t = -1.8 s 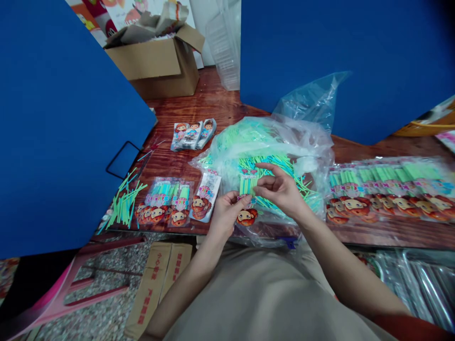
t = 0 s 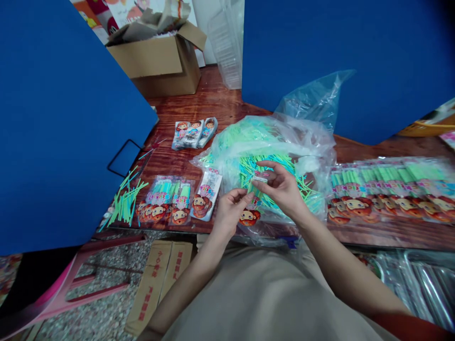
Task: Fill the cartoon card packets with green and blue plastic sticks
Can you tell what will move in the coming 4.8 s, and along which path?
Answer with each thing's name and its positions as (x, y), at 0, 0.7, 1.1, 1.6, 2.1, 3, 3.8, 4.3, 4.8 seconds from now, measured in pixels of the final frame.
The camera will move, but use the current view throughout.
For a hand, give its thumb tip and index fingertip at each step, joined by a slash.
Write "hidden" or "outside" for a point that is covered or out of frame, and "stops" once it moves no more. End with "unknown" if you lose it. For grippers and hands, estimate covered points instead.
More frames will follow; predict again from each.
cartoon card packet: (253, 200) (217, 194) (179, 202) stops
cartoon card packet: (206, 195) (206, 195) (206, 195) (206, 195) (207, 193) (195, 178) (226, 200) (243, 210) (248, 212)
left hand: (256, 194)/(250, 195) (216, 191)/(212, 191) (173, 196)/(167, 191) (205, 188)/(200, 184) (200, 183)/(201, 186) (191, 177)/(186, 177) (225, 176)/(222, 189) (252, 193)/(245, 192) (253, 188)/(248, 191)
right hand: (253, 182)/(257, 166) (272, 169)/(267, 166) (253, 176)/(252, 173) (268, 168)/(268, 166) (284, 173)/(283, 171) (269, 184)/(272, 182) (286, 175)/(287, 178) (275, 182)/(274, 182) (271, 179)/(273, 182)

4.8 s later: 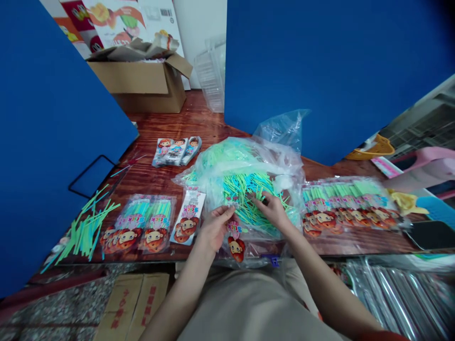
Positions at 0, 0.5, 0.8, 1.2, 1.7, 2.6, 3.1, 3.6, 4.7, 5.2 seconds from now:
cartoon card packet: (235, 234) (236, 236) (242, 233) (248, 235) (249, 231) (249, 228) (247, 230) (248, 229) (258, 235) (290, 282)
bunch of mostly green plastic sticks: (259, 197) (264, 195) (266, 194) (270, 183) (264, 189) (251, 207) (251, 206) (248, 213) (255, 216) (269, 239)
left hand: (238, 208)/(233, 211) (241, 209)/(237, 217) (242, 209)/(238, 215) (251, 211)/(246, 217) (249, 208)/(245, 211) (249, 208)/(245, 207) (248, 208)/(245, 209) (246, 204)/(246, 208) (262, 223)/(253, 221) (277, 250)/(265, 244)

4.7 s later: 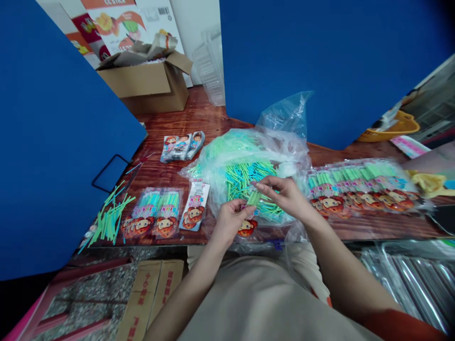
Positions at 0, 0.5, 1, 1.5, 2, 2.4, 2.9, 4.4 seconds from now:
cartoon card packet: (250, 213) (263, 237) (272, 256) (278, 293) (290, 321) (281, 291) (272, 261) (263, 238)
bunch of mostly green plastic sticks: (253, 200) (266, 221) (273, 238) (278, 269) (290, 294) (281, 270) (272, 245) (265, 226)
left hand: (259, 206)/(252, 206) (273, 230)/(264, 227) (281, 249)/(273, 242) (292, 296)/(278, 285) (305, 325)/(286, 302) (292, 292)/(278, 283) (277, 256)/(269, 249) (265, 231)/(259, 234)
right hand: (257, 189)/(258, 194) (270, 211)/(269, 210) (274, 248)/(275, 211) (282, 283)/(285, 232) (305, 305)/(307, 255) (288, 275)/(287, 235) (277, 246)/(278, 217) (268, 218)/(270, 200)

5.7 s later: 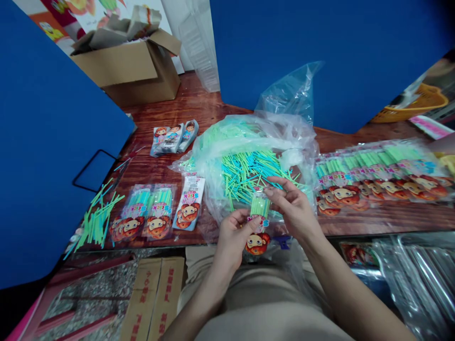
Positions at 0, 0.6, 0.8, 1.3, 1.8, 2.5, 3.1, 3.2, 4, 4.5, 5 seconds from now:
cartoon card packet: (259, 223) (260, 222) (260, 222) (261, 222) (264, 219) (150, 216) (151, 209) stops
cartoon card packet: (189, 203) (189, 203) (189, 203) (189, 203) (189, 203) (189, 203) (189, 203) (189, 203) (187, 201) (170, 186) (209, 217)
bunch of mostly green plastic sticks: (259, 207) (260, 211) (260, 210) (260, 207) (263, 206) (158, 200) stops
left hand: (264, 218)/(256, 215) (264, 218)/(258, 216) (264, 219)/(258, 217) (267, 216)/(259, 212) (266, 215)/(262, 217) (162, 211)/(157, 213) (155, 206)/(147, 199) (167, 202)/(165, 197) (181, 185)/(177, 190) (174, 185)/(166, 178) (216, 190)/(214, 196)
right hand: (267, 191)/(268, 181) (266, 201)/(265, 184) (265, 203)/(265, 185) (266, 195)/(268, 184) (267, 195)/(269, 183) (262, 200)/(262, 193) (254, 206)/(253, 200) (253, 204)/(252, 199) (264, 193)/(257, 193) (267, 175)/(269, 173) (266, 179)/(262, 176)

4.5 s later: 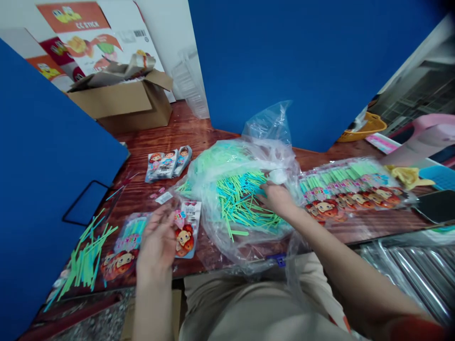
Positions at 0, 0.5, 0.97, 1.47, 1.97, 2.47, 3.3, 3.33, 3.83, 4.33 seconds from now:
cartoon card packet: (173, 216) (211, 243) (217, 231) (237, 231) (242, 229) (247, 236) (228, 234) (227, 234) (231, 231) (236, 230)
left hand: (176, 215)/(168, 208) (216, 217)/(214, 222) (213, 206)/(209, 215) (237, 211)/(233, 219) (246, 210)/(242, 216) (250, 217)/(251, 224) (227, 213)/(225, 218) (226, 213)/(224, 218) (232, 209)/(230, 214) (238, 214)/(235, 217)
right hand: (260, 194)/(261, 191) (259, 198)/(256, 195) (258, 193)/(260, 195) (254, 191)/(257, 196) (248, 201)/(246, 204) (253, 208)/(259, 216) (252, 199)/(250, 197) (252, 198)/(251, 198) (256, 191)/(261, 197) unknown

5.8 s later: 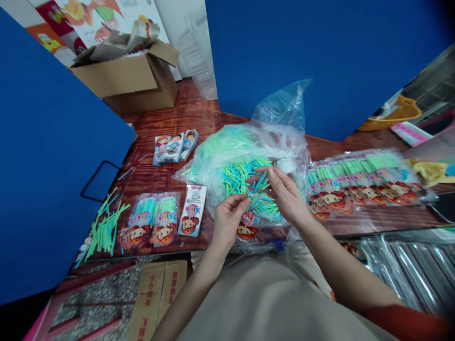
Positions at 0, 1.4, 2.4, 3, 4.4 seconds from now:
cartoon card packet: (249, 216) (249, 206) (247, 203) (225, 208) (240, 215)
bunch of blue and green plastic sticks: (259, 183) (253, 195) (249, 193) (225, 198) (245, 206)
left hand: (251, 200)/(247, 198) (258, 209)/(250, 202) (252, 209)/(246, 207) (221, 199)/(220, 198) (243, 203)/(241, 204)
right hand: (266, 175)/(252, 172) (253, 189)/(254, 189) (244, 204)/(247, 178) (261, 182)/(260, 182) (270, 166)/(272, 167)

